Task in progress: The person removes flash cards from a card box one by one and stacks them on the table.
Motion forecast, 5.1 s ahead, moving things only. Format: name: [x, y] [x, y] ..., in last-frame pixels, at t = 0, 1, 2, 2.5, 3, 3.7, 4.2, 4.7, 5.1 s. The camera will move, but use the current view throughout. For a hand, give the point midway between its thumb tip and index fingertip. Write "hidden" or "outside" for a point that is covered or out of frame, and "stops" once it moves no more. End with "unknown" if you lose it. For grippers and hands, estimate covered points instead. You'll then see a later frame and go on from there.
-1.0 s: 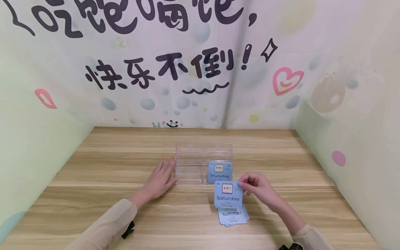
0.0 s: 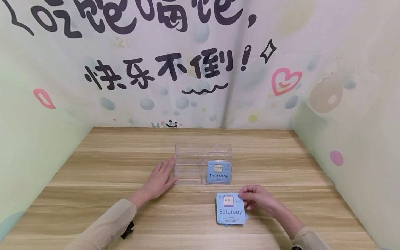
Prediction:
right hand: [238, 197] [236, 198] [238, 198] [239, 197] [239, 193] [238, 184] [235, 177] [230, 171] [229, 170]

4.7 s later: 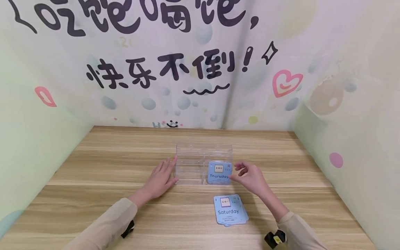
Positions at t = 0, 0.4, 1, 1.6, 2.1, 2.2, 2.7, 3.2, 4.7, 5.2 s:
blue Thursday flash card: [219, 173] [219, 173] [219, 173] [220, 174] [220, 173] [220, 173] [221, 171] [222, 167] [230, 190] [233, 197]
right hand: [231, 171] [229, 170] [229, 167] [227, 166] [228, 165] [228, 164] [230, 162] [233, 159] [239, 177] [241, 184]

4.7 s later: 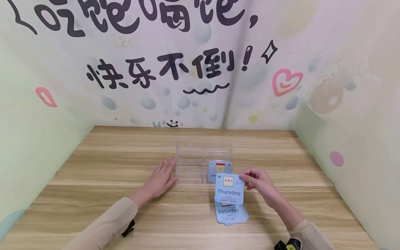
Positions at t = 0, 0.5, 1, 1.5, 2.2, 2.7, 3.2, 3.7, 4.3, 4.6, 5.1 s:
blue Thursday flash card: [229, 189] [233, 196] [231, 201] [230, 205] [228, 209] stops
right hand: [239, 177] [241, 183] [239, 189] [238, 193] [236, 195] [235, 195] [236, 196] [236, 197] [239, 195] [240, 194] [239, 191]

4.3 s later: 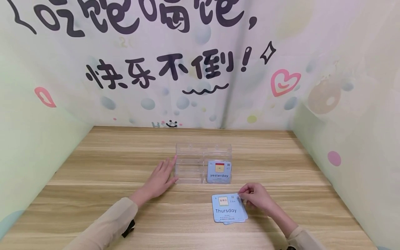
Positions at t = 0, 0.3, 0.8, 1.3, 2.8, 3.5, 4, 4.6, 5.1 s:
right hand: [238, 194] [239, 194] [238, 190] [236, 187] [229, 167] [228, 165] [226, 166] [228, 164] [230, 162]

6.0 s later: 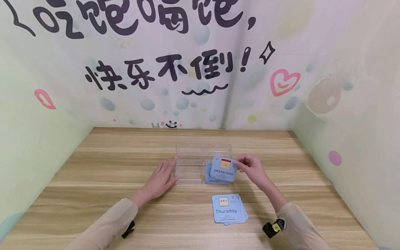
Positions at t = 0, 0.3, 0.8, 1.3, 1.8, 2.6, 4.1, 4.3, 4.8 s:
blue yesterday flash card: [224, 169] [226, 172] [228, 177] [228, 185] [229, 189] [230, 201] [229, 208] stops
right hand: [234, 162] [236, 165] [237, 170] [237, 176] [237, 179] [238, 190] [236, 196] [236, 196] [239, 193]

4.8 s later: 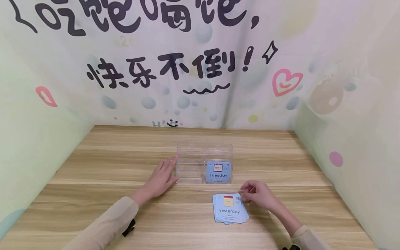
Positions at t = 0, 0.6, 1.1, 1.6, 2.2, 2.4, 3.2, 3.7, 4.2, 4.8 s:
right hand: [240, 193] [240, 188] [237, 184] [235, 175] [231, 169] [230, 168] [227, 167] [227, 166] [226, 165] [229, 163]

